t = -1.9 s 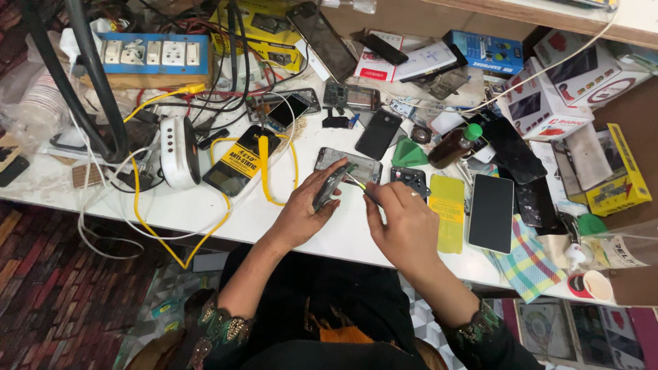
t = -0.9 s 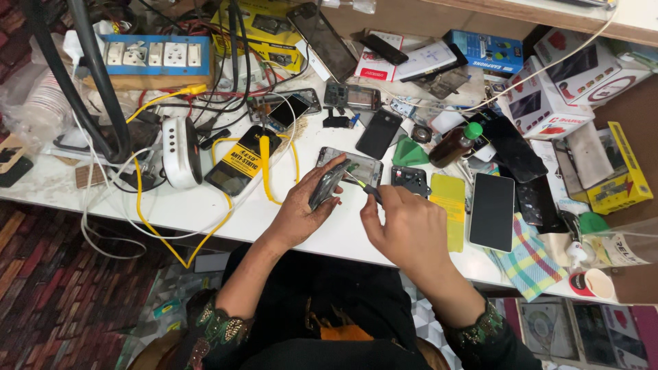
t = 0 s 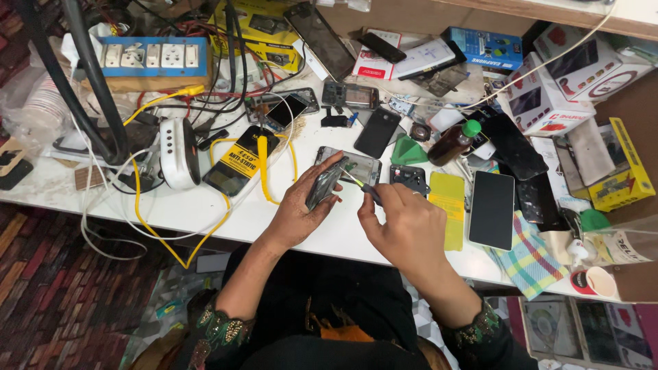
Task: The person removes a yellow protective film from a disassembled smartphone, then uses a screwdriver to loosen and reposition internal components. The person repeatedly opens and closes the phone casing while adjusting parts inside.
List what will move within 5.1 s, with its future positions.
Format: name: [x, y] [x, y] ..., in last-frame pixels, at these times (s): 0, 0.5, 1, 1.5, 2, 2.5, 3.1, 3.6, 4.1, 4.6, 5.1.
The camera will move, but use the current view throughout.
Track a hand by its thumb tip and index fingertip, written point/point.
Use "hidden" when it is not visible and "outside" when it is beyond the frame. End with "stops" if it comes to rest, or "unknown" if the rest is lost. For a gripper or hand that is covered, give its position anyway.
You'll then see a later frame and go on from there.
opened smartphone with exposed internals: [325, 184] [325, 184] [327, 203] [326, 201] [329, 205] [328, 208] stops
small black and green screwdriver: [366, 188] [365, 187] [388, 197] [380, 217] [376, 229] [374, 238] [374, 235] [371, 229] [375, 269] [372, 304] [362, 301]
left hand: [338, 200]/[341, 156] [340, 198]/[339, 156] [345, 198]/[340, 152] [338, 186]/[342, 168] [337, 189]/[346, 179] [334, 193]/[345, 183] [335, 192]/[344, 180] [333, 191]/[342, 181] stops
right hand: [366, 196]/[377, 192] [368, 198]/[372, 195] [373, 203]/[384, 194] [366, 217]/[372, 209] [355, 218]/[361, 210] [353, 221]/[356, 213] [351, 221]/[354, 215] [352, 221]/[359, 210] [371, 220]/[362, 202] [356, 220]/[353, 215] [362, 214]/[354, 211]

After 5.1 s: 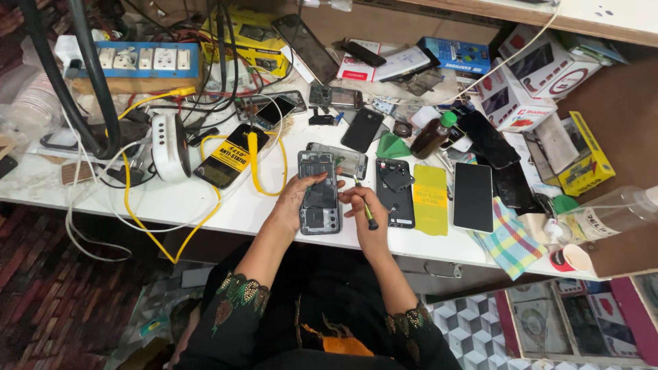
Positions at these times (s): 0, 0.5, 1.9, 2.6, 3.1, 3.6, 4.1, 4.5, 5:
opened smartphone with exposed internals: [319, 193] [318, 190] [305, 180] [330, 169] [331, 173] stops
small black and green screwdriver: [365, 206] [377, 200] [318, 189] stops
left hand: [322, 174]/[336, 168] [324, 171]/[335, 165] [300, 160]/[312, 149] [315, 169]/[277, 141] [321, 173]/[309, 160] [315, 173]/[304, 167] [323, 176]/[310, 166] [320, 174]/[315, 171] [317, 175]/[313, 172]
right hand: [354, 194]/[347, 194] [377, 191]/[370, 171] [334, 192]/[334, 184] [362, 183]/[359, 172] [370, 184]/[363, 172] [327, 184]/[333, 168] [329, 179]/[332, 170] [330, 179]/[334, 173] [325, 183]/[331, 172]

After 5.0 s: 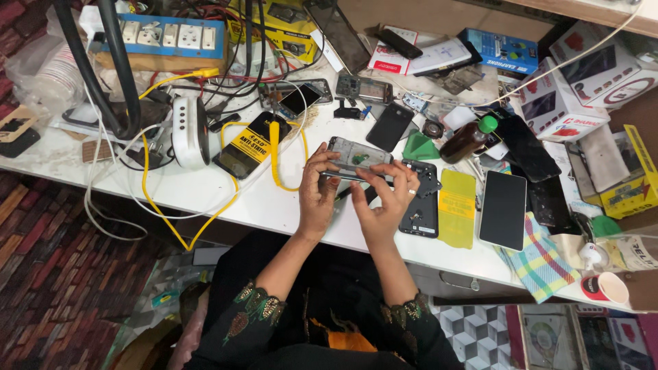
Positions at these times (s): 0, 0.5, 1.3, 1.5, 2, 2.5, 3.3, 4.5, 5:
opened smartphone with exposed internals: [355, 177] [356, 179] [358, 178] [358, 178] [357, 178] [355, 178] [348, 172] [342, 170] [341, 168]
left hand: [342, 176]/[337, 172] [346, 178]/[341, 173] [339, 174]/[340, 167] [340, 174]/[339, 166] [338, 179]/[340, 170] [338, 175]/[339, 169] [331, 174]/[330, 163] [335, 173]/[295, 143] [336, 175]/[293, 143]
right hand: [350, 185]/[358, 175] [347, 185]/[356, 177] [351, 184]/[359, 175] [348, 183]/[358, 174] [346, 182]/[358, 179] [345, 182]/[357, 178] [330, 181]/[342, 170] [366, 179]/[375, 173] [355, 185]/[360, 172]

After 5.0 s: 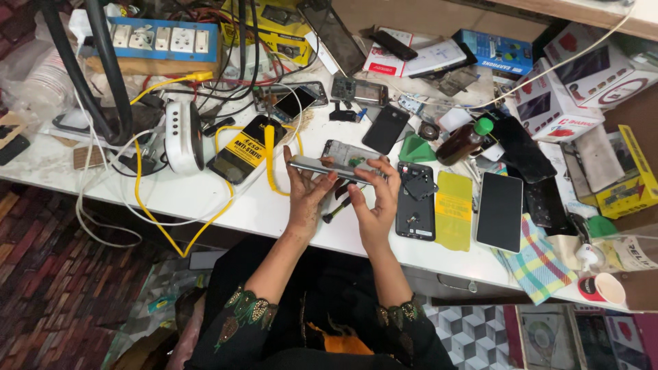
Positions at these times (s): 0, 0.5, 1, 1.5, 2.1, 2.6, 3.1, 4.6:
right hand: [349, 188]/[355, 175] [353, 184]/[356, 178] [354, 184]/[358, 179] [360, 184]/[361, 179] [368, 187]/[375, 172] [372, 187]/[371, 177] [374, 186]/[371, 180] [351, 190]/[356, 177]

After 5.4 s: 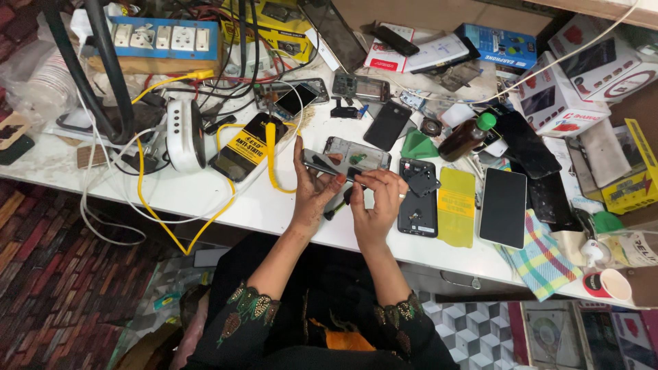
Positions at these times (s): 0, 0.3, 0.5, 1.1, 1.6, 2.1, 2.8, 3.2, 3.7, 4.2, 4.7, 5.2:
opened smartphone with exposed internals: [337, 171] [338, 169] [333, 171] [368, 171] [362, 171] [371, 184] [370, 183] [366, 182] [370, 162] [348, 169] [345, 169] [340, 169]
left hand: [342, 181]/[298, 139] [338, 177]/[292, 140] [343, 182]/[290, 143] [359, 187]/[345, 151] [343, 178]/[344, 168] [343, 183]/[349, 175] [342, 183]/[347, 174] [343, 182]/[349, 172] [327, 168]/[303, 141] [344, 176]/[311, 150] stops
right hand: [355, 183]/[358, 180] [349, 187]/[354, 171] [347, 189]/[347, 166] [368, 184]/[377, 172] [362, 189]/[384, 157] [390, 197]/[384, 179] [389, 193]/[381, 178] [363, 194]/[368, 176] [394, 171]/[398, 163] [368, 176]/[380, 159] [381, 179]/[377, 168] [385, 175]/[379, 173]

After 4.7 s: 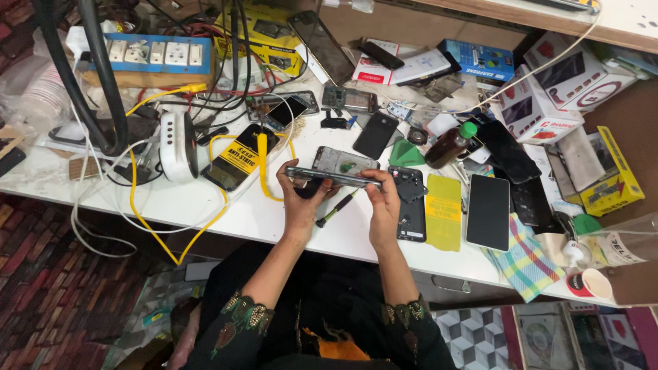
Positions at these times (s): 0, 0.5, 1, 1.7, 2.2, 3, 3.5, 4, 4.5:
opened smartphone with exposed internals: [334, 177] [329, 177] [332, 175] [340, 173] [339, 173] [340, 172] [325, 173] [320, 190] [314, 191]
left hand: [329, 180]/[297, 161] [332, 181]/[300, 160] [337, 184]/[297, 154] [323, 173]/[296, 152] [330, 178]/[298, 151] [321, 172]/[311, 160] [315, 173]/[318, 160] [313, 176]/[316, 168] [303, 174]/[312, 173]
right hand: [369, 187]/[365, 176] [373, 183]/[368, 180] [378, 179]/[370, 174] [383, 174]/[374, 171] [380, 175]/[373, 171] [385, 177]/[377, 169] [373, 184]/[374, 170] [383, 182]/[373, 193] [358, 211]/[339, 200]

